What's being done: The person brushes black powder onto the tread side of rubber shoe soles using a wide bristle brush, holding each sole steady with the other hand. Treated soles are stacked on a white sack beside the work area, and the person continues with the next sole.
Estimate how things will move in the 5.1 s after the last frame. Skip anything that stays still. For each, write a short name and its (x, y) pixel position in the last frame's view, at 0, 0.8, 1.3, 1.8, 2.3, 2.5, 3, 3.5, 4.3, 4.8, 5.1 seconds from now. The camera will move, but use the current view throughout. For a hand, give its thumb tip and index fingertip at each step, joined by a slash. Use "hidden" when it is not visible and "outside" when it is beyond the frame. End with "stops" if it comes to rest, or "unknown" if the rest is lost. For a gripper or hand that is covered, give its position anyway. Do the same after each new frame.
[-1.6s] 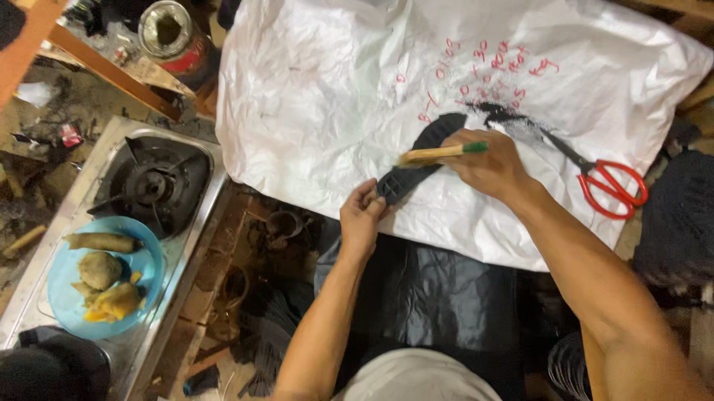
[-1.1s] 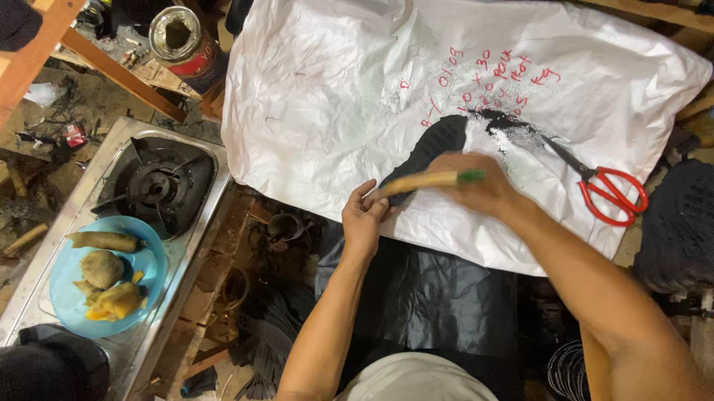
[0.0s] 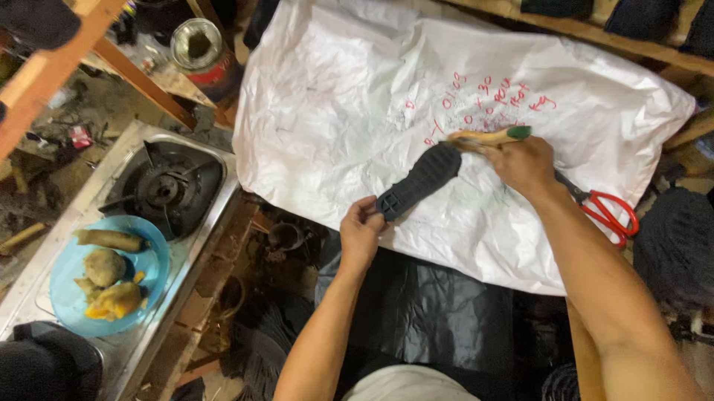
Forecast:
wide wooden brush with green tip: (482, 138) (418, 159) (418, 212) (486, 180) (445, 192) (416, 210) (440, 141) (426, 167) (442, 176) stops
black rubber shoe sole: (421, 180) (402, 178) (420, 166) (423, 152) (407, 162) (415, 161) (405, 187) (369, 186) (689, 215) (640, 237) (640, 237)
left hand: (380, 215)/(376, 196) (371, 206)/(374, 196) (381, 200)/(393, 186) (388, 184)/(382, 176) (369, 190)/(383, 198) (376, 189)/(388, 200) (370, 200)/(379, 203) (353, 208)/(363, 188) (493, 296)/(502, 279) (475, 296)/(485, 286) (485, 289)/(494, 280)
right hand: (475, 155)/(485, 151) (412, 176)/(417, 164) (417, 226)/(417, 210) (465, 189)/(466, 185) (427, 212)/(433, 205) (415, 219)/(425, 217) (430, 156)/(442, 147) (410, 176)/(417, 174) (691, 241)/(697, 218) (692, 230)/(665, 245) (624, 231)/(625, 232)

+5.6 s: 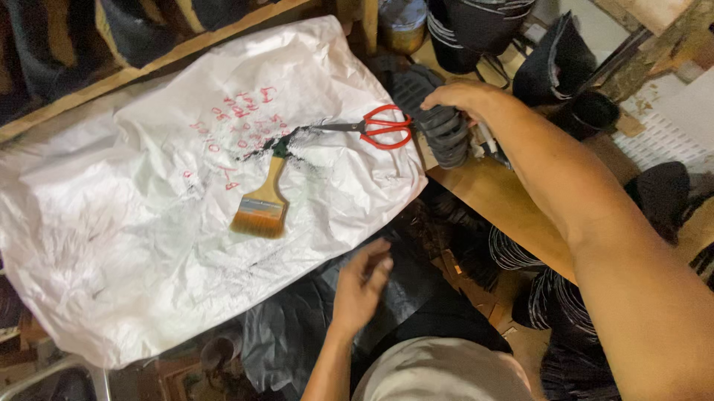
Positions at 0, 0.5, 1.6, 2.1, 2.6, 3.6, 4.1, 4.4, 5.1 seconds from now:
stack of black rubber soles: (435, 117) (442, 116) (413, 255) (417, 265) (378, 293) (536, 358) (518, 379) (509, 375) (500, 376)
left hand: (389, 264)/(384, 244) (409, 278)/(407, 263) (394, 314)/(375, 260) (396, 303)/(384, 267) (382, 314)/(367, 286) (488, 329)/(476, 303) (380, 263)/(381, 247) (371, 262)/(374, 246) (356, 291)/(361, 271)
right hand: (418, 109)/(431, 101) (436, 95)/(437, 90) (443, 276)/(447, 215) (450, 302)/(431, 228) (395, 351)/(396, 246) (523, 384)/(503, 356) (497, 386)/(490, 381) (484, 371)/(475, 365) (476, 374)/(489, 386)

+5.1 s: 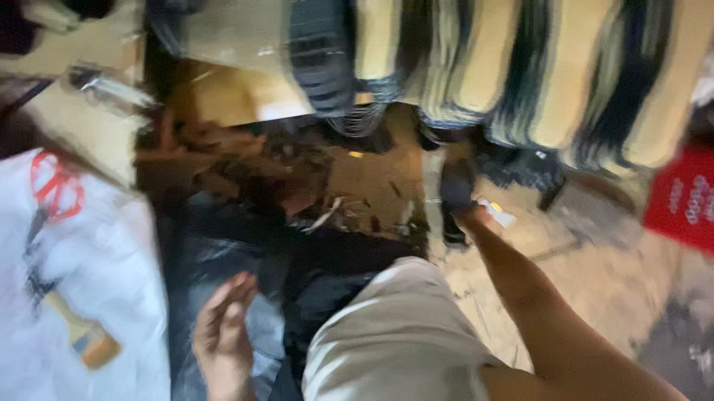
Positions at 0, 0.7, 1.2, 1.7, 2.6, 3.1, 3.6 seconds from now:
wide wooden brush with green tip: (78, 329) (78, 329) (78, 329) (134, 265) (218, 169) (279, 232) (259, 236)
bundle of dark rubber soles: hidden hidden (351, 333) (344, 321) (292, 400) (117, 388) outside
left hand: (234, 307)/(229, 284) (258, 352)/(249, 341) (371, 347)/(375, 346) (367, 315)/(337, 327) (293, 400)/outside (103, 384)/(98, 390) (190, 366)/outside
right hand: (446, 205)/(467, 199) (192, 194)/(185, 186) unknown

